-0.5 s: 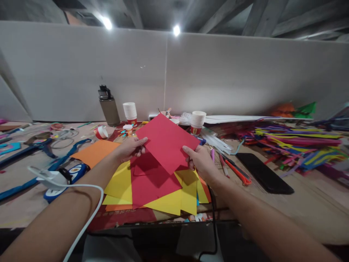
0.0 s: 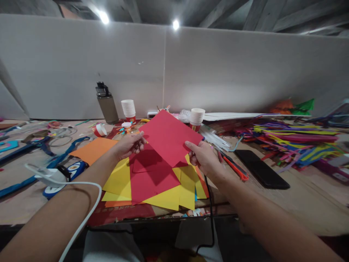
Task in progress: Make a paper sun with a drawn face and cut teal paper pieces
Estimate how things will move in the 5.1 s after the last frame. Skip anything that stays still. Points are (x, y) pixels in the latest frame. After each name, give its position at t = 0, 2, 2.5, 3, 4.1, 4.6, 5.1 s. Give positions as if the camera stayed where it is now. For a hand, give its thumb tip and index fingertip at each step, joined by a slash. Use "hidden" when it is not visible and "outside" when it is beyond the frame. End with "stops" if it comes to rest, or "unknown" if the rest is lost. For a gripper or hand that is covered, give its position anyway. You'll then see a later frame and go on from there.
red square paper sheet: (170, 138) (223, 131) (209, 136) (208, 127) stops
red paper sheet: (147, 160) (147, 160) (147, 160) (147, 160) (164, 140) (152, 160) (152, 160)
red paper sheet: (152, 183) (152, 183) (152, 183) (152, 183) (152, 183) (157, 190) (158, 189)
left hand: (144, 133)/(143, 143) (147, 145)/(145, 142) (147, 152)/(147, 140) (146, 148)/(146, 143) (139, 150)/(137, 146) (136, 149)/(135, 148) unknown
right hand: (185, 142)/(186, 145) (236, 129)/(234, 130) (225, 132)/(227, 132) (227, 133)/(228, 133) (183, 140)/(179, 135) (169, 160)/(165, 155) (169, 162)/(165, 156)

